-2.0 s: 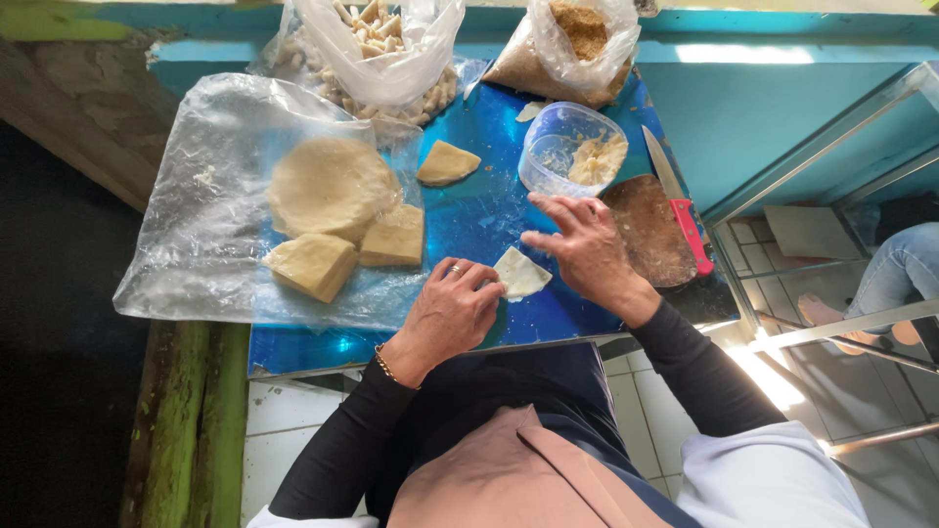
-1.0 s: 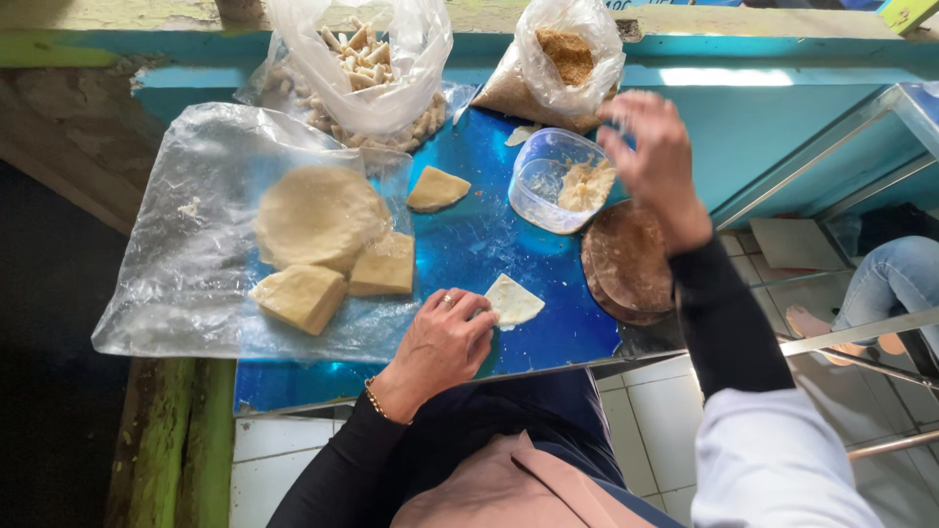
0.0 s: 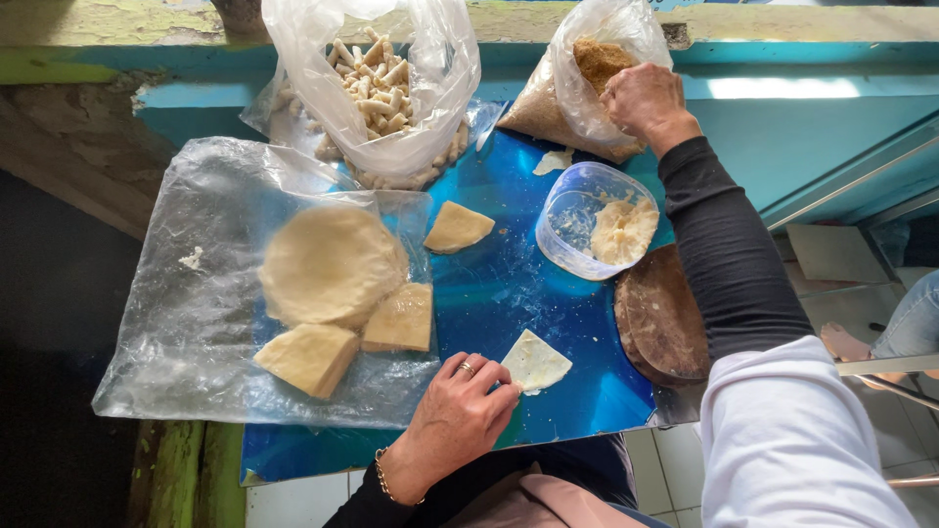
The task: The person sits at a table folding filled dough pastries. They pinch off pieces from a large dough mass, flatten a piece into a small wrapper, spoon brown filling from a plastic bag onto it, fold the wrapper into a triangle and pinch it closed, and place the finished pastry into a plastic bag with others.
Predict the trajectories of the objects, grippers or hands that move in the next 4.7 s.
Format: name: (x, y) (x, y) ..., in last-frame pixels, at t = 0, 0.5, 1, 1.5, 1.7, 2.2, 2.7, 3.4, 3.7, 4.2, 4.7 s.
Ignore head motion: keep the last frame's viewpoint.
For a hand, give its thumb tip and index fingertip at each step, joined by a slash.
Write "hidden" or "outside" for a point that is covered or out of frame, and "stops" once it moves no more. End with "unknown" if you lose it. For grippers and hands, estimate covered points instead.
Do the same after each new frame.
thin triangular dough wrapper: (534, 362) (533, 361) (531, 359) (533, 351) (533, 351) (533, 352) (534, 355) (529, 352) (522, 345) (525, 348) (524, 336)
small white plastic spoon: (621, 88) (630, 82) (608, 212) (550, 338) (553, 342) (560, 333) (630, 117) hidden hidden hidden hidden
left hand: (510, 403)/(508, 397) (510, 401)/(510, 393) (511, 398)/(509, 390) (505, 362)/(523, 343) (508, 369)/(530, 347) (503, 364)/(515, 345) (502, 369)/(510, 357) (497, 373)/(486, 366) (492, 357)/(485, 356) (505, 368)/(506, 343) (514, 361)/(516, 351)
right hand: (609, 90)/(616, 100) (660, 77)/(654, 95) (657, 212)/(647, 223) (583, 336)/(581, 331) (583, 344)/(582, 336) (595, 333)/(595, 329) (678, 129)/(667, 145) (572, 333)/(576, 328) (556, 347)/(562, 342) (552, 363)/(557, 337) (531, 373)/(528, 354)

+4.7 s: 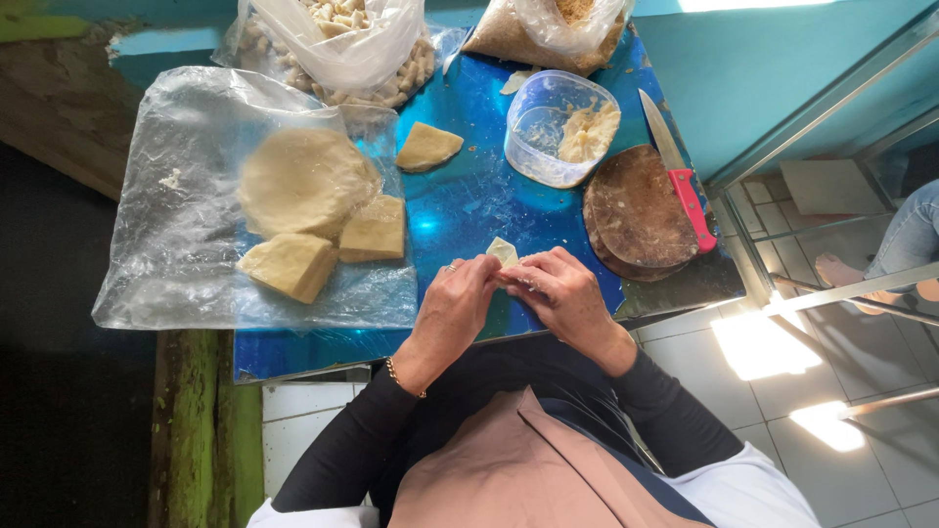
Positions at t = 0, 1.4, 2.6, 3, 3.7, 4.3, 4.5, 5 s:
thin triangular dough wrapper: (502, 255) (501, 244) (500, 241) (490, 238) hidden hidden hidden hidden
thin triangular dough wrapper: hidden hidden hidden hidden hidden hidden (434, 130) (472, 104)
left hand: (494, 281)/(494, 270) (493, 254)/(490, 253) (491, 256)/(493, 254) (479, 241)/(483, 226) (479, 244)/(490, 226) (482, 244)/(490, 230) (479, 238)/(487, 222) (437, 184)/(441, 158)
right hand: (511, 291)/(507, 271) (504, 271)/(509, 259) (507, 256)/(513, 252) (508, 259)/(500, 232) unknown

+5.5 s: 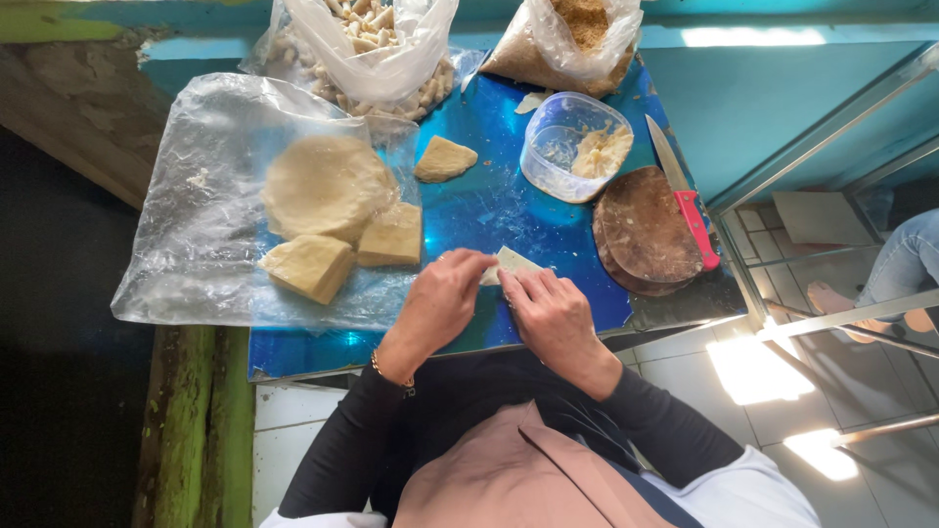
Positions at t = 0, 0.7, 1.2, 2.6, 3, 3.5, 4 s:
thin triangular dough wrapper: (509, 265) (517, 272) (514, 276) (519, 283) (520, 292) (518, 295) (513, 287)
small white plastic spoon: hidden hidden hidden hidden hidden (605, 49) (570, 197)
left hand: (479, 275)/(492, 261) (479, 296)/(492, 287) (482, 297)/(494, 286) (483, 314)/(496, 298) (484, 328)/(495, 310) (481, 328)/(493, 310) (469, 313)/(483, 292)
right hand: (514, 301)/(504, 274) (600, 182)/(598, 168) (543, 268)/(503, 253) (612, 62)/(616, 55) (600, 46)/(601, 48) (644, 40)/(637, 45) (615, 172)/(607, 174)

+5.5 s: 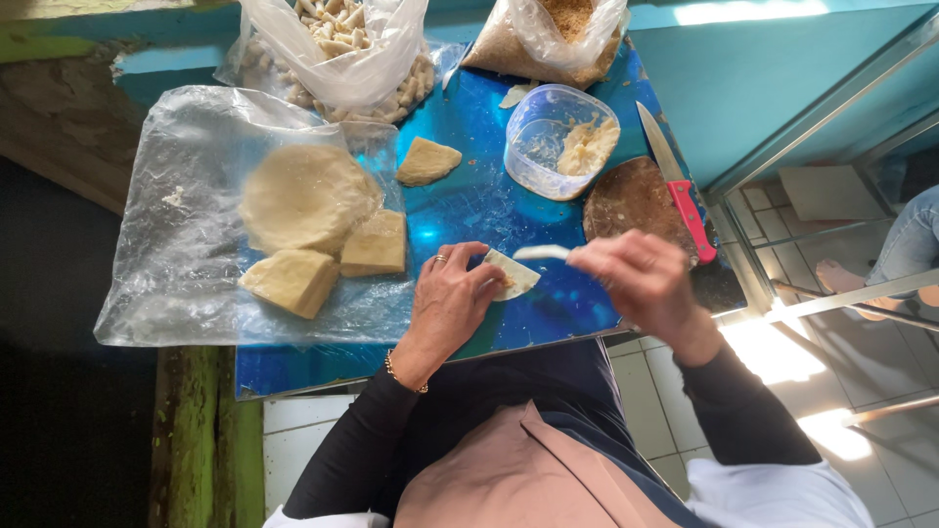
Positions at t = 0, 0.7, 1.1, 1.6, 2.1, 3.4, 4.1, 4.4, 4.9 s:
thin triangular dough wrapper: (512, 276) (505, 284) (500, 277) (496, 273) (500, 273) (495, 256) (504, 256) (497, 252) (496, 242)
left hand: (498, 287)/(497, 277) (475, 290)/(468, 282) (473, 292)/(464, 288) (469, 283)/(462, 281) (495, 293)/(491, 279) (492, 270)/(489, 267) (493, 260)/(488, 260) (493, 254)/(487, 248) (491, 250)/(489, 234)
right hand: (597, 258)/(575, 250) (580, 44)/(568, 22) (526, 280)/(535, 273) (520, 275)/(529, 259) (516, 297)/(511, 269) (498, 267)/(505, 259) (509, 256)/(507, 246) (502, 259)/(507, 252) (515, 257)/(500, 231)

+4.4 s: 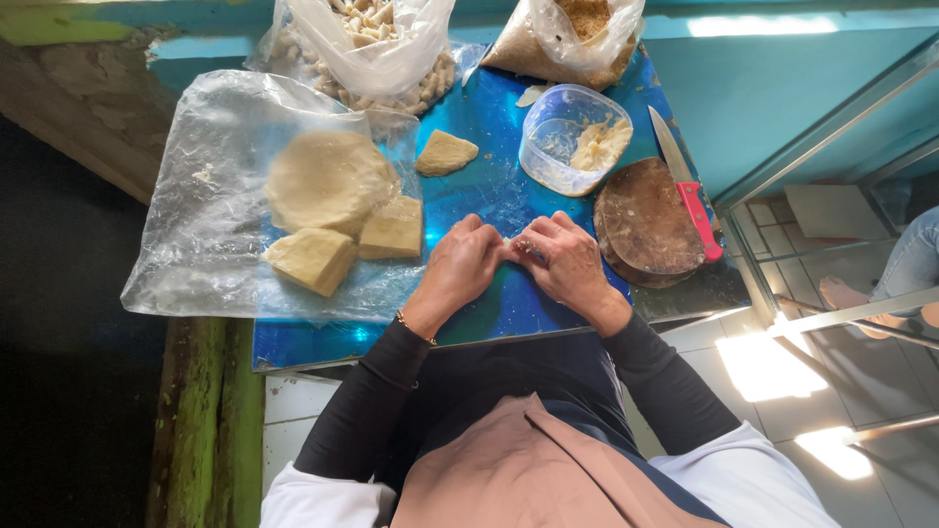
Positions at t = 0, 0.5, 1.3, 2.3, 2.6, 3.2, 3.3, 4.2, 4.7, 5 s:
thin triangular dough wrapper: hidden hidden hidden (444, 141) (460, 108) (511, 255) (512, 259) (521, 260) stops
left hand: (504, 249)/(498, 244) (502, 246)/(500, 230) (497, 216)/(498, 236) (471, 192)/(464, 153) (456, 198)/(450, 168) (486, 278)/(497, 267) (486, 287)/(495, 276) stops
right hand: (513, 255)/(517, 248) (525, 253)/(512, 227) outside (442, 129)/(446, 123) (455, 83)/(456, 88) (519, 294)/(511, 264) (530, 277)/(520, 247) (550, 250)/(510, 230) (549, 238)/(515, 225) (571, 247)/(539, 244)

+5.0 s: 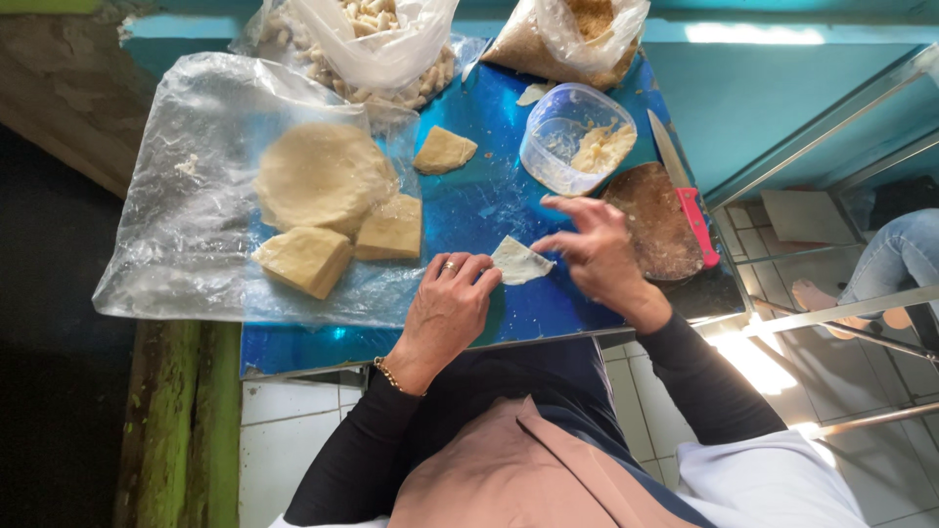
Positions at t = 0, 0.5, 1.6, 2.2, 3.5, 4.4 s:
thin triangular dough wrapper: (519, 261) (521, 271) (522, 290) (518, 288) (517, 265) (516, 266)
small white plastic spoon: hidden hidden (604, 55) (618, 46) (527, 252) (538, 257)
clear plastic tub of paste: (578, 138) (563, 163) (589, 131) stops
left hand: (483, 291)/(494, 279) (485, 304)/(496, 287) (485, 331)/(497, 302) (480, 327)/(494, 300) (495, 273)/(498, 241) (495, 282)/(505, 260)
right hand: (566, 248)/(535, 245) (594, 236)/(603, 200) (632, 27)/(632, 32) (661, 31)/(653, 38) (570, 254)/(558, 244) (589, 262)/(575, 253)

